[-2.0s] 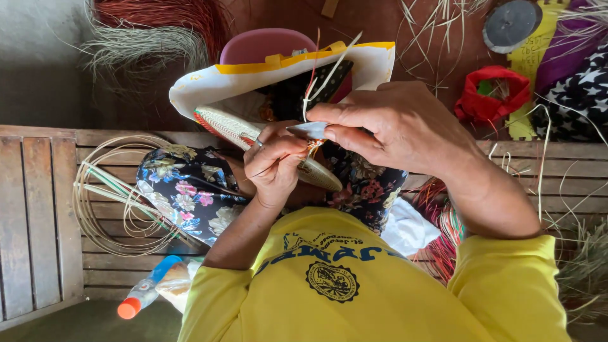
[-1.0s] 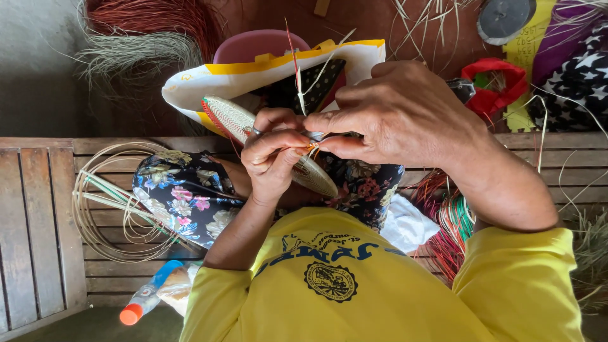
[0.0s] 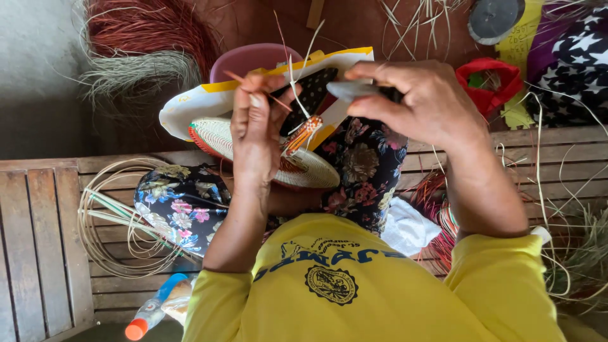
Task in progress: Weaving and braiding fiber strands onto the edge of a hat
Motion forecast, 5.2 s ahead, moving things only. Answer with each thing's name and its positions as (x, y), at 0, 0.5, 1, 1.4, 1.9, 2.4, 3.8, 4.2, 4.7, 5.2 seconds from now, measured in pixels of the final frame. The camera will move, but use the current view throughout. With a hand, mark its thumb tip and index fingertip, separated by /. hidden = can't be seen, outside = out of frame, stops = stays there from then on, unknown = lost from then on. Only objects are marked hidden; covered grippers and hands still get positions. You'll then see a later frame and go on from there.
round woven straw piece with braided handle: (274, 155) (270, 153) (263, 157) (277, 146) (267, 136) (313, 188) (323, 192) (325, 192) (322, 185) (291, 187)
small knife with dark handle: (375, 93) (373, 124) (373, 128) (411, 162) (421, 153) (398, 165) (423, 162) (420, 158) (426, 153) (389, 148)
left hand: (259, 98)/(266, 83) (268, 82)/(274, 60) (284, 138)/(291, 116) (334, 125)/(328, 100) (247, 81)/(229, 85) (362, 129)/(349, 109) (370, 117)/(371, 125) (368, 123)/(368, 127) (360, 129)/(357, 127) (327, 138)/(318, 111)
right hand: (354, 108)/(350, 74) (368, 116)/(360, 108) (371, 123)/(363, 124) (415, 159)/(402, 137) (427, 164)/(418, 134) (392, 181)/(397, 103) (401, 131)/(395, 148) (395, 124)/(381, 137) (406, 124)/(382, 124) (375, 137)/(339, 103)

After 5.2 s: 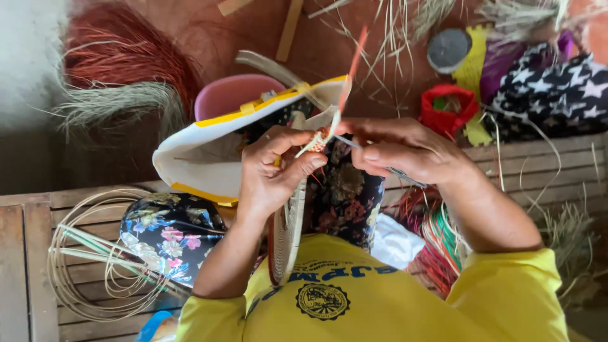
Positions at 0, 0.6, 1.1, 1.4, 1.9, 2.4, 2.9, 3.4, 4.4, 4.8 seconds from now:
round woven straw piece with braided handle: (290, 204) (314, 170) (326, 195) (321, 186) (318, 182) (315, 179) (311, 172) (304, 183) (285, 187) (285, 190)
small knife with dark handle: (380, 163) (401, 175) (407, 166) (397, 164) (396, 162) (393, 158) (383, 153) (367, 150) (358, 161) (363, 159)
left hand: (321, 158)/(312, 134) (353, 143)/(334, 124) (357, 149)/(342, 128) (353, 145)/(337, 126) (349, 148)/(333, 136) (345, 151)/(337, 147) (302, 177)/(304, 180) (321, 147)/(309, 126) (313, 165)/(299, 144) (307, 153)/(297, 146)
right hand: (367, 155)/(333, 126) (388, 169)/(351, 110) (381, 146)/(347, 117) (361, 139)/(351, 153) (359, 140)/(365, 162) (357, 135)/(331, 126) (343, 125)/(327, 118) (327, 122)/(311, 117) (313, 134)/(296, 129) (321, 139)/(304, 128)

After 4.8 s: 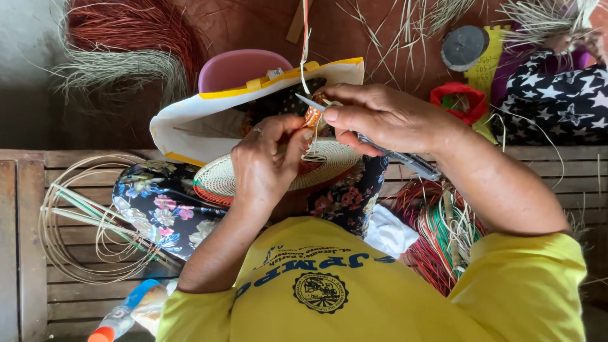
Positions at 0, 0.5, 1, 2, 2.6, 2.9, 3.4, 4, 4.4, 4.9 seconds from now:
round woven straw piece with braided handle: (285, 166) (279, 164) (279, 167) (276, 172) (277, 171) (278, 171) (277, 172) (274, 171) (274, 173) (275, 176)
left hand: (312, 130)/(302, 122) (297, 127)/(297, 128) (304, 139)/(304, 141) (312, 139)/(289, 129) (309, 144)/(301, 123) (303, 138)/(308, 126) (315, 146)/(310, 142) (304, 147)/(310, 136) (298, 149)/(309, 134) (178, 111)/(186, 104)
right hand: (328, 114)/(310, 104) (330, 117)/(305, 101) (328, 122)/(309, 118) (320, 125)/(305, 108) (326, 125)/(309, 97) (330, 131)/(310, 105) (329, 133)/(310, 123) (325, 132)/(307, 123) (316, 140)/(310, 103) (350, 136)/(332, 104)

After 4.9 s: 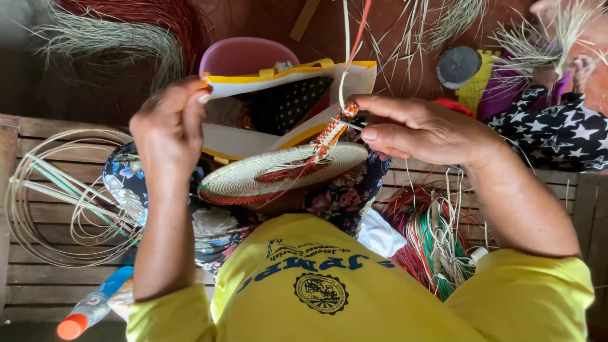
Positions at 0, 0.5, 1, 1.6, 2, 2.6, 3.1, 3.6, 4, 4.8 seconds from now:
round woven straw piece with braided handle: (288, 169) (295, 171) (303, 170) (311, 177) (296, 179) (302, 182) (316, 177) (316, 174) (314, 171) (312, 169)
small knife with dark handle: (394, 144) (396, 147) (397, 145) (391, 152) (408, 135) (420, 170) (432, 175) (434, 169) (431, 169) (425, 165)
left hand: (199, 90)/(206, 85) (327, 146)/(328, 104) (309, 106)/(313, 106) (330, 143)/(339, 112) (329, 113)/(355, 90) (368, 150)/(356, 126) (378, 141)/(375, 129) (380, 127)/(380, 121) (381, 128)/(382, 125) (384, 128)/(375, 125)
right hand: (371, 137)/(352, 103) (367, 134)/(358, 144) (371, 133)/(336, 108) (373, 140)/(341, 94) (386, 119)/(355, 53) (399, 149)/(372, 115) (416, 151)/(383, 124) (413, 143)/(382, 116) (405, 142)/(379, 119) (400, 137)/(376, 113)

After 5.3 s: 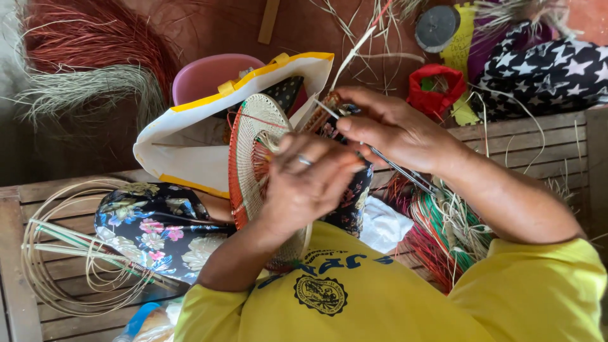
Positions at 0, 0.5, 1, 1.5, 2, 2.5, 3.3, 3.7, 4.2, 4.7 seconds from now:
round woven straw piece with braided handle: (269, 176) (272, 183) (275, 188) (276, 186) (272, 184) (269, 179) (280, 182) (283, 180) (278, 181) (276, 181)
small knife with dark handle: (374, 150) (379, 153) (382, 158) (388, 158) (389, 160) (384, 157) (387, 148) (390, 143) (379, 145) (363, 149)
left hand: (351, 158)/(352, 162) (295, 150)/(287, 138) (317, 141)/(311, 139) (316, 137)/(318, 137) (315, 140)/(315, 140) (336, 159)/(344, 165) (312, 140)/(299, 139) (314, 154)/(305, 155) (306, 155)/(295, 154) (321, 158)/(309, 160)
right hand: (348, 127)/(329, 101) (355, 138)/(324, 113) (354, 139)/(323, 115) (357, 139)/(324, 121) (351, 137)/(329, 133) (344, 137)/(327, 130) (338, 127)/(324, 133) (349, 130)/(322, 128) (343, 130)/(309, 114) (336, 138)/(305, 106)

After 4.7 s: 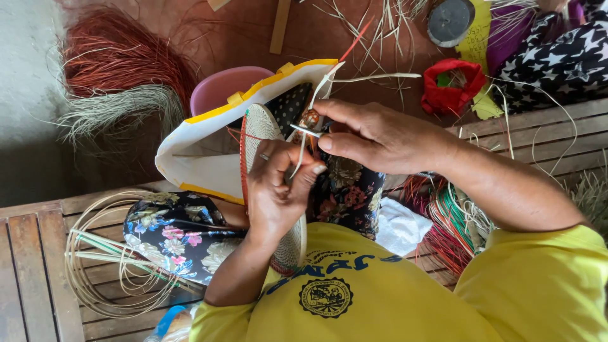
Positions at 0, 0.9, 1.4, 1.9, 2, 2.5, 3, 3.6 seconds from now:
round woven straw piece with braided handle: (277, 185) (273, 186) (270, 184) (267, 183) (265, 184) (265, 176) (265, 183) (263, 186)
small knife with dark handle: (361, 150) (376, 157) (376, 160) (372, 156) (368, 157) (360, 145) (357, 162) (356, 167)
left hand: (321, 161)/(309, 164) (314, 155)/(300, 156) (308, 148)/(300, 161) (312, 152)/(305, 165) (316, 154)/(314, 165) (213, 161)/(186, 144) (279, 151)/(280, 150) (271, 157)/(279, 146)
right hand: (332, 141)/(302, 112) (347, 145)/(316, 123) (346, 150)/(312, 123) (335, 142)/(307, 116) (328, 139)/(302, 113) (331, 137)/(305, 103) (331, 146)/(299, 122) (331, 153)/(294, 125)

